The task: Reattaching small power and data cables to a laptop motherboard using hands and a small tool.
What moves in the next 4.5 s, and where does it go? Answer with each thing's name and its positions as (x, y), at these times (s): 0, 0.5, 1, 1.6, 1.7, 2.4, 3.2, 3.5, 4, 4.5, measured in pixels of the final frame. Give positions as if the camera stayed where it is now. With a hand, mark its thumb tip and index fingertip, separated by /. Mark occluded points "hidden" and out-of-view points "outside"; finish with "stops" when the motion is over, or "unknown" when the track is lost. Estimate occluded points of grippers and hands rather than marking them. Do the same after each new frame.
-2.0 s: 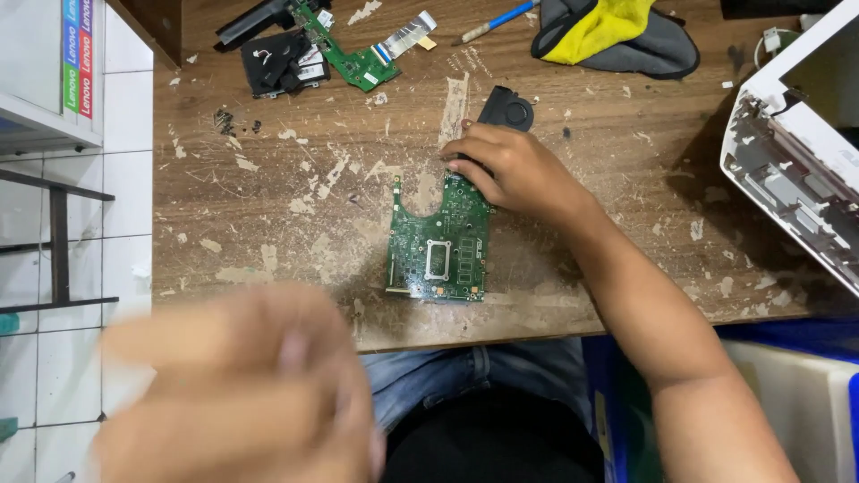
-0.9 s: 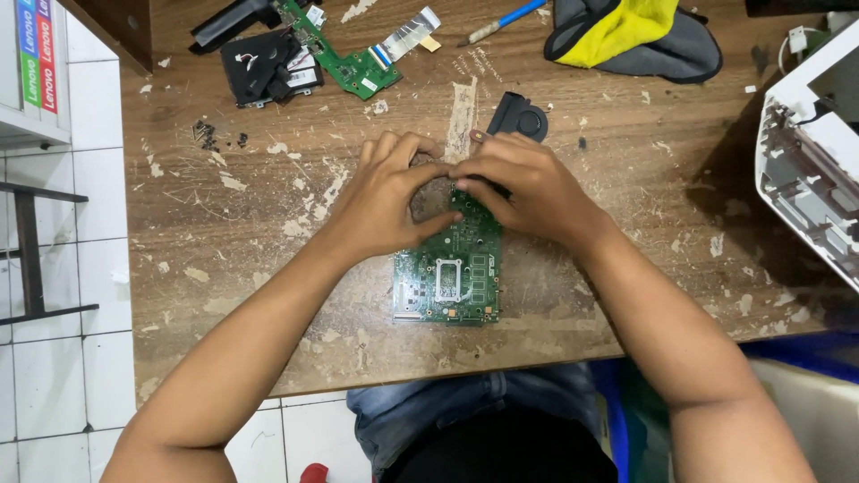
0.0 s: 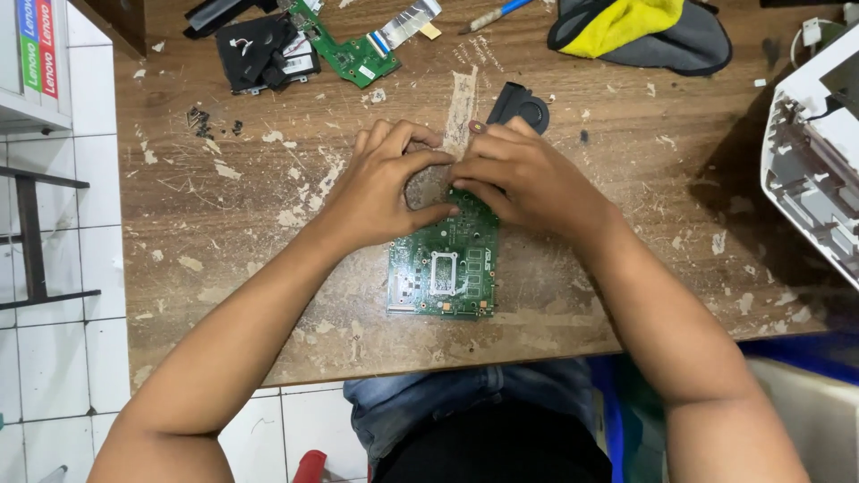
right hand: (455, 182)/(447, 178) (472, 177)/(467, 177) (471, 169)/(465, 165) (465, 175)/(458, 171) (464, 178)/(457, 174) (479, 184)/(470, 179) (480, 184)/(473, 181) (487, 170)/(479, 166) (490, 162)/(486, 160) (479, 175)/(480, 173)

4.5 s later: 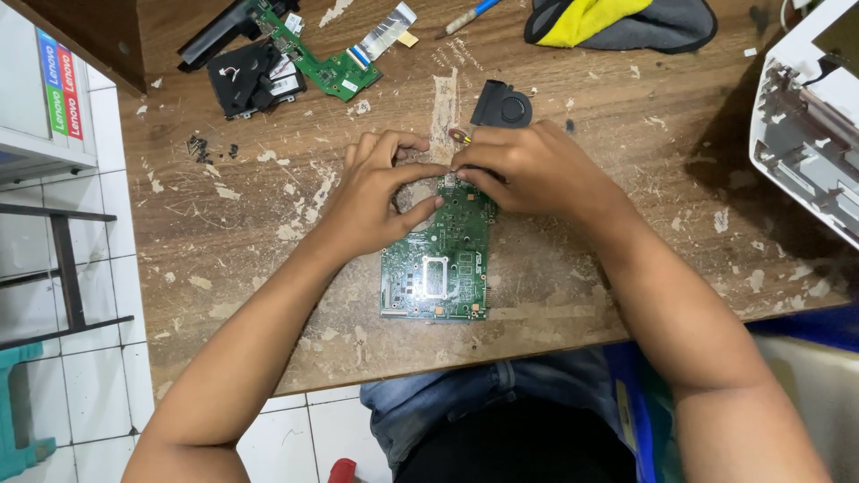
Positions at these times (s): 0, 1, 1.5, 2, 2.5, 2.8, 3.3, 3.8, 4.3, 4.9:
green ASUS laptop motherboard: (443, 248) (437, 242) (434, 239) (435, 239) (435, 239) (435, 238) (436, 236) stops
left hand: (438, 202)/(442, 177) (430, 185)/(425, 170) (427, 180)/(422, 167) (426, 181)/(422, 167) (424, 179)/(425, 166) (424, 180)/(425, 167) (421, 177)/(423, 164) (416, 174)/(418, 158) (420, 170)/(424, 150) (422, 169)/(428, 149)
right hand: (464, 174)/(465, 172) (473, 131)/(471, 127) (471, 146)/(468, 147) (474, 134)/(470, 133) (473, 142)/(470, 142) (473, 150)/(471, 146) (473, 152)/(474, 153) (476, 146)/(469, 143) (464, 147)/(457, 139) (457, 166)/(447, 164)

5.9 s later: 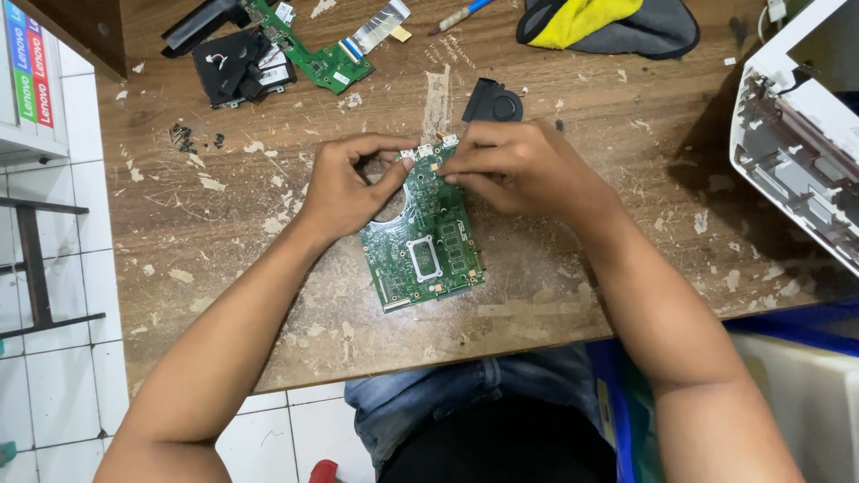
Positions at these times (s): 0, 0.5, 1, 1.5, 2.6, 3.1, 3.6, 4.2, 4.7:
green ASUS laptop motherboard: (425, 225) (425, 225) (425, 203) (420, 186) (410, 147) (408, 142) (406, 141) (423, 160) (422, 160)
yellow and red toothbrush: (496, 161) (496, 161) (496, 161) (496, 161) (496, 161) (504, 155) (493, 163) (471, 132) (468, 141)
left hand: (413, 165)/(419, 144) (410, 166)/(415, 146) (397, 151)/(399, 128) (383, 128)/(376, 113) (398, 156)/(391, 112) (401, 147)/(383, 109) (392, 137)/(378, 105) (409, 169)/(406, 121) (412, 174)/(411, 125)
right hand: (449, 174)/(443, 174) (442, 188)/(434, 184) (444, 149)/(439, 143) (447, 155)/(440, 144) (500, 128)/(487, 123) (479, 162)/(495, 148) (497, 164)/(502, 169) (473, 135)/(484, 131) (469, 147)/(476, 139)

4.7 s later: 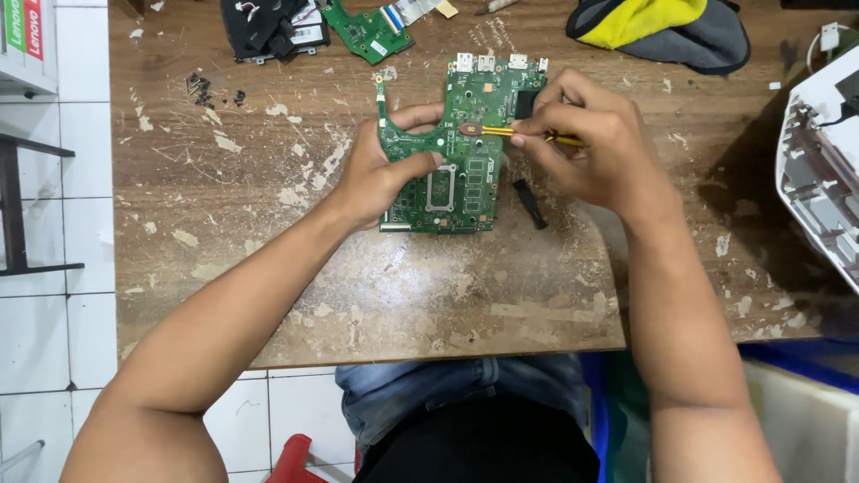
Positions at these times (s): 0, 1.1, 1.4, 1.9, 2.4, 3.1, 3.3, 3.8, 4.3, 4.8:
green ASUS laptop motherboard: (456, 148) (449, 142) (450, 148) (459, 155) (460, 167) (461, 165) (462, 166) (460, 171) (458, 168) (456, 164)
yellow and red toothbrush: (529, 136) (511, 150) (460, 175) (471, 156) (458, 160) (460, 153) (461, 152) (454, 160) (463, 154) (463, 152)
left hand: (444, 161)/(450, 109) (375, 93)/(436, 98) (364, 90)/(443, 104) (369, 95)/(457, 92) (398, 118)/(468, 93) (398, 103)/(458, 77) (400, 105)/(463, 81) (404, 105)/(463, 80) (399, 106)/(460, 82) (391, 106)/(455, 83)
right hand: (510, 140)/(520, 133) (493, 161)/(503, 156) (457, 175)/(471, 174) (468, 157)/(479, 160) (469, 157)/(469, 167) (459, 155)/(472, 159) (460, 152)/(471, 156) (456, 164)/(464, 164) (464, 155)/(472, 158) (463, 151)/(475, 155)

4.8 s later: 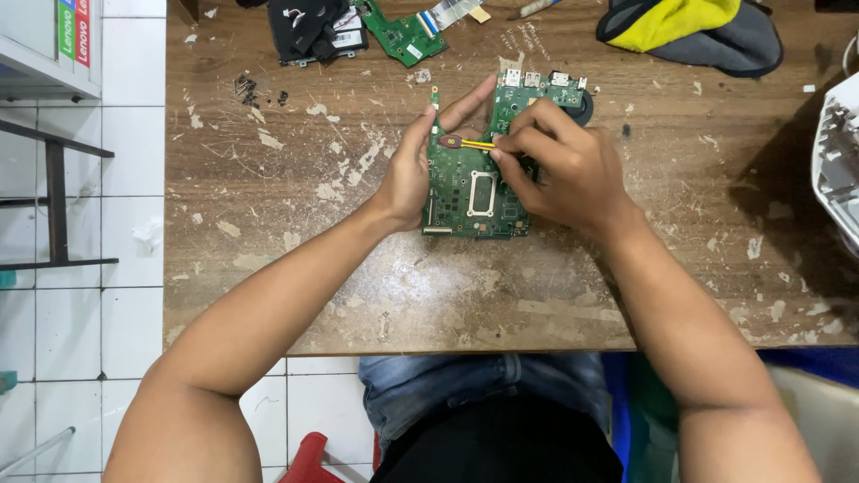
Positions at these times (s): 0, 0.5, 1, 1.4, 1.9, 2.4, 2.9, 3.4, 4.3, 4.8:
green ASUS laptop motherboard: (490, 160) (492, 159) (490, 149) (489, 142) (486, 135) (485, 137) (488, 144) (486, 139) (482, 134) (482, 130)
yellow and red toothbrush: (497, 148) (498, 152) (485, 172) (488, 186) (476, 189) (527, 163) (528, 160) (527, 181) (513, 161) (530, 162)
left hand: (430, 103)/(491, 81) (426, 102)/(490, 83) (425, 100)/(488, 84) (410, 97)/(474, 82) (405, 93)/(473, 81) (405, 90)/(470, 78) (416, 98)/(472, 88) (480, 148)/(469, 85) (471, 133)/(463, 75) (469, 122)/(462, 77)
right hand: (496, 147)/(507, 151) (493, 159)/(505, 159) (481, 177)/(492, 176) (488, 188)/(496, 190) (472, 194)/(482, 189) (513, 169)/(529, 170) (513, 167)/(531, 165) (510, 188)/(529, 189) (502, 165)/(524, 160) (512, 172)/(533, 170)

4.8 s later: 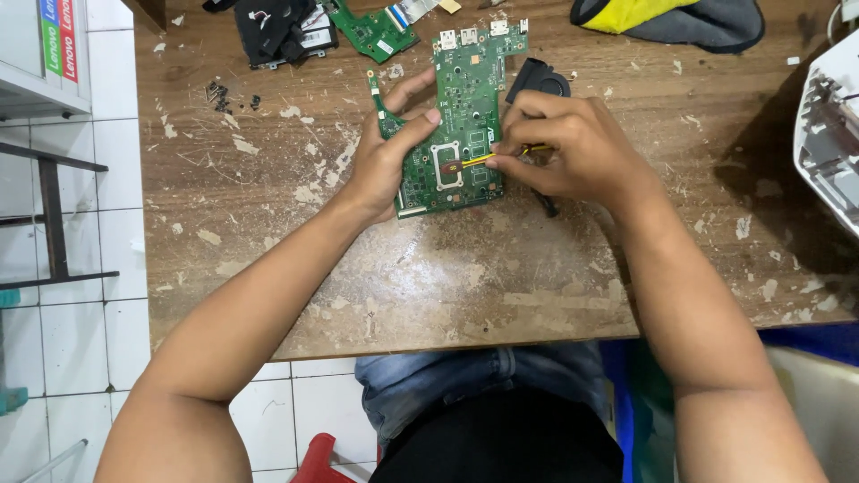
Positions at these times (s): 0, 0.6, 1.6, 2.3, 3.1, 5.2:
yellow and red toothbrush: (505, 154) (497, 157) (494, 151) (475, 160) (490, 146) (506, 139)
right hand: (488, 165)/(508, 162) (485, 167)/(502, 166) (488, 156)/(508, 159) (472, 166)/(485, 166) (483, 156)/(497, 153) (728, 386)/(844, 435)

